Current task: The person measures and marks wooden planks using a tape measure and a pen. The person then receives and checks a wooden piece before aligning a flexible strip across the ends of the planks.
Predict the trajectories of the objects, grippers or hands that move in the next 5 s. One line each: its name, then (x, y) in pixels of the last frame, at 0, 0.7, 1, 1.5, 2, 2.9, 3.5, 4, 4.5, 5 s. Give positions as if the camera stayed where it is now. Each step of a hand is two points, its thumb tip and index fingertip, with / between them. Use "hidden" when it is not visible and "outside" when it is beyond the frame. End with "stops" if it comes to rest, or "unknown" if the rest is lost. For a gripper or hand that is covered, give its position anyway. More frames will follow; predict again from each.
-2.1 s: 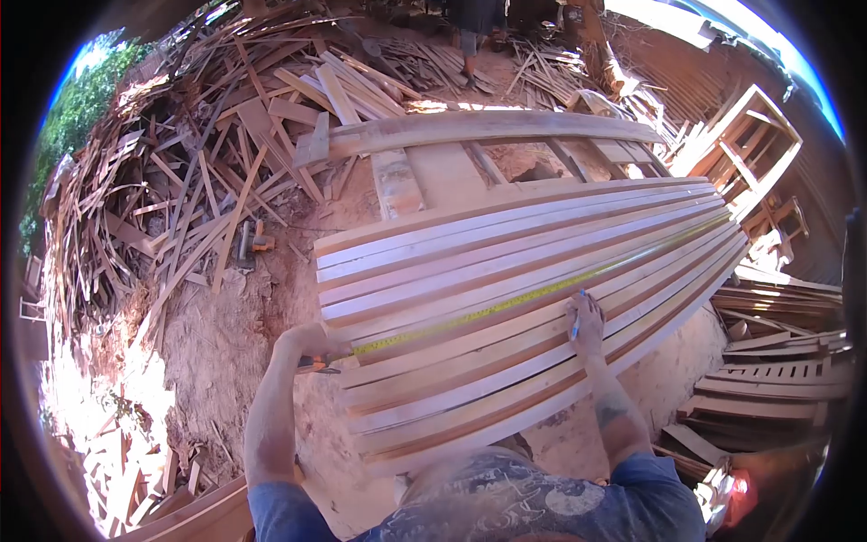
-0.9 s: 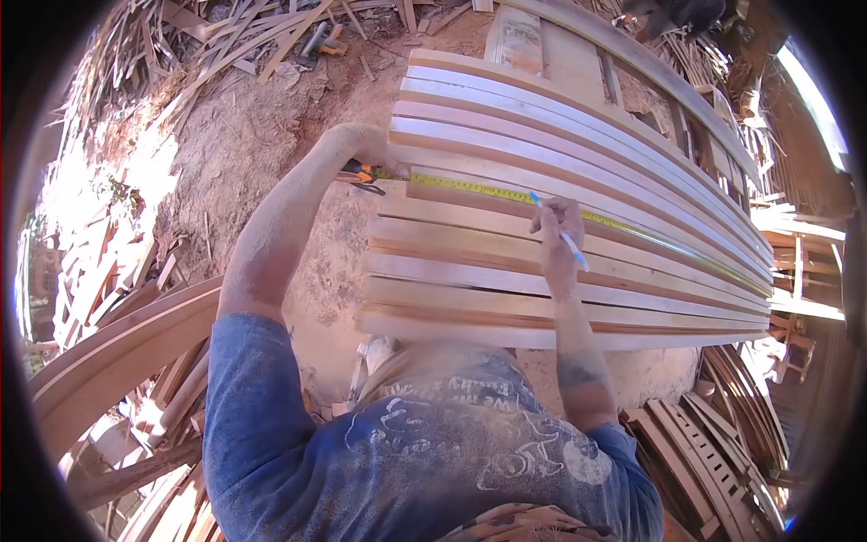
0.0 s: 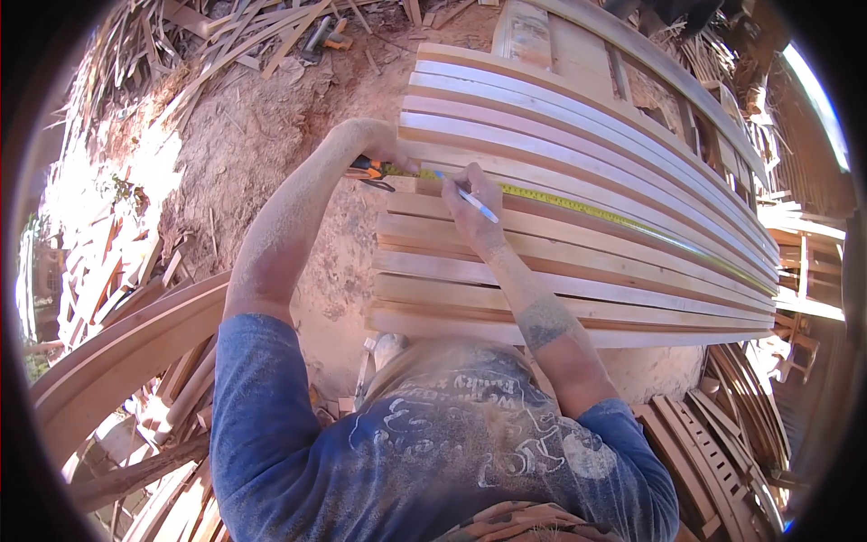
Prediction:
blue and white pen: (470, 198) (506, 193) (517, 211) (510, 216) (508, 215) (507, 216) (471, 196) (468, 196) (469, 198) (578, 227)
left hand: (423, 178)/(384, 161) (420, 180)/(394, 159) (424, 180)/(390, 160) (423, 178)/(393, 160) (421, 175)/(398, 158) (426, 179)/(406, 159) (419, 179)/(404, 157) (423, 180)/(392, 159) (425, 178)/(396, 158) (425, 177)/(404, 161)
right hand: (447, 180)/(455, 187) (488, 172)/(486, 173) (502, 192)/(496, 190) (493, 196)/(487, 190) (491, 197)/(491, 194) (488, 197)/(492, 195) (452, 181)/(456, 184) (449, 181)/(454, 185) (448, 181)/(455, 184) (574, 203)/(573, 189)

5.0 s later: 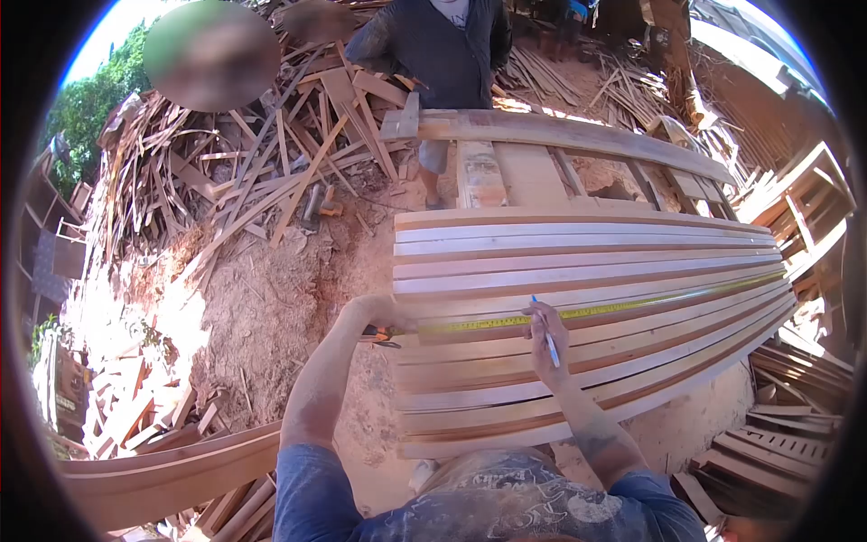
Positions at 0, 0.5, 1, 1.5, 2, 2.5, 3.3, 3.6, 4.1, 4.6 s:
blue and white pen: (547, 335) (677, 360) stops
right hand: (537, 318)/(534, 307) (679, 353)/(690, 349) stops

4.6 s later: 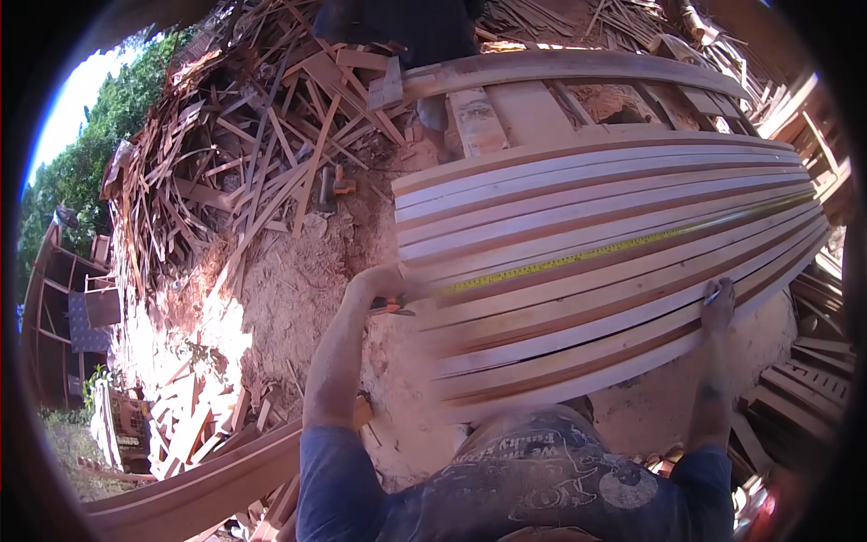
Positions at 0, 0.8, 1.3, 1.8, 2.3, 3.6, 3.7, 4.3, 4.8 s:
blue and white pen: (714, 294) (719, 287) (716, 294) (715, 295) (716, 294) (621, 269) (576, 261) (478, 260) (480, 259)
right hand: (713, 283)/(724, 279) (711, 279)/(723, 276) (710, 282)/(722, 278) (710, 282)/(722, 278) (710, 282)/(722, 278) (593, 249)/(588, 246) (545, 251)/(549, 253) (456, 266)/(466, 269) (457, 266)/(472, 266)

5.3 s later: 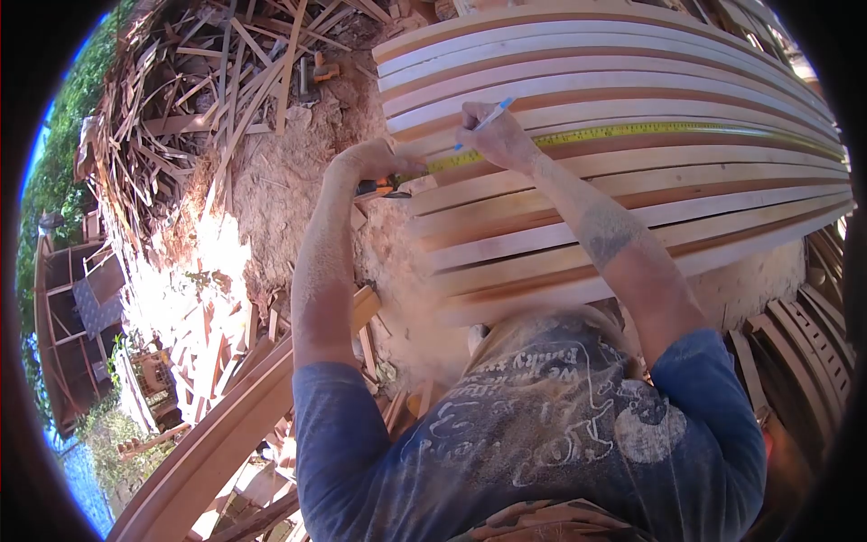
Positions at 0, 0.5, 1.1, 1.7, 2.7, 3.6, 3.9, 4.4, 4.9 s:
orange and black tape measure with yellow blade: (381, 186) (380, 186) (381, 186) (375, 188) (381, 188) (374, 191) (364, 212) hidden hidden
blue and white pen: (485, 122) (486, 123) (711, 146) (760, 221) (760, 222) (760, 222) (762, 224) (773, 230) (768, 214)
left hand: (429, 173)/(399, 170) (430, 173)/(393, 175) (424, 176)/(405, 163) (427, 169)/(407, 163) (433, 173)/(406, 171) (420, 171)/(382, 171) (408, 184)/(364, 191) (437, 287)/(400, 299) (447, 308)/(412, 318)
right hand: (460, 132)/(479, 132) (460, 134)/(479, 134) (694, 109)/(680, 105) (762, 210)/(775, 216) (762, 210)/(773, 217) (765, 213)/(776, 219) (767, 214)/(775, 218) (797, 227)/(782, 228) (788, 202)/(771, 198)

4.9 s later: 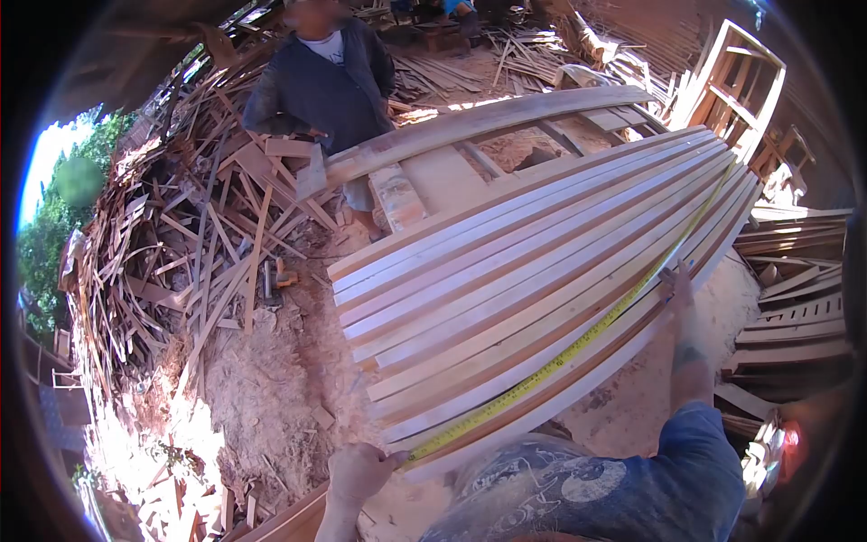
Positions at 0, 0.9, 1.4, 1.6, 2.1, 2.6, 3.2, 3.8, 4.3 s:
orange and black tape measure with yellow blade: hidden hidden (588, 447) (564, 461) (584, 450) (604, 438) (575, 480) (614, 374) (612, 343)
blue and white pen: (668, 282) (717, 235) (694, 305) (697, 312) (727, 258) (680, 337) (730, 283) (694, 337) (714, 338)
left hand: (406, 457)/(381, 470) (472, 490)/(448, 502) (614, 432)/(591, 450) (589, 451)/(568, 462) (562, 518)/(541, 532) (623, 420)/(604, 440) (592, 456)/(575, 471) (625, 359)/(606, 365) (613, 330)/(603, 328)
right hand: (679, 258)/(665, 268) (719, 226)/(714, 227) (686, 307)/(679, 312) (691, 313)/(683, 318) (724, 259)/(717, 259) (675, 344)/(666, 351) (733, 261)/(725, 263) (690, 344)/(683, 356) (708, 344)/(705, 353)

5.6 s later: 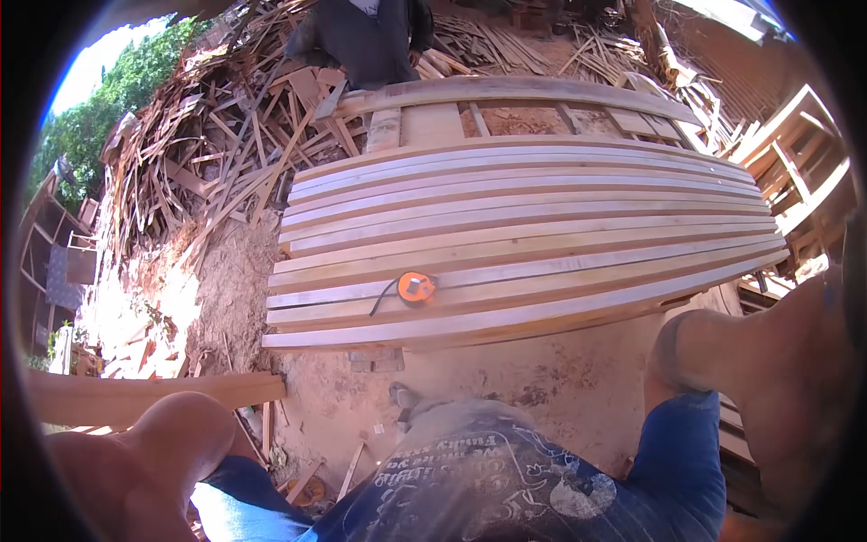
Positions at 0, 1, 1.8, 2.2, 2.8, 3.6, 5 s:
orange and black tape measure with yellow blade: (416, 287) (416, 287) (416, 287) (416, 287) (421, 269) (430, 293) (572, 268)
blue and white pen: hidden hidden (598, 308) (526, 342) (483, 307) (470, 285) (620, 238)
left hand: outside/(114, 458) (101, 360)/(80, 269) (296, 334)/(294, 310) (433, 301)/(430, 265) (426, 279)/(425, 257) (448, 298)/(448, 281) (583, 259)/(574, 267)
right hand: (801, 304)/(792, 234) (788, 179)/(753, 111) (579, 294)/(562, 297) (510, 346)/(499, 354) (472, 300)/(468, 301) (445, 298)/(449, 300) (619, 248)/(618, 252)

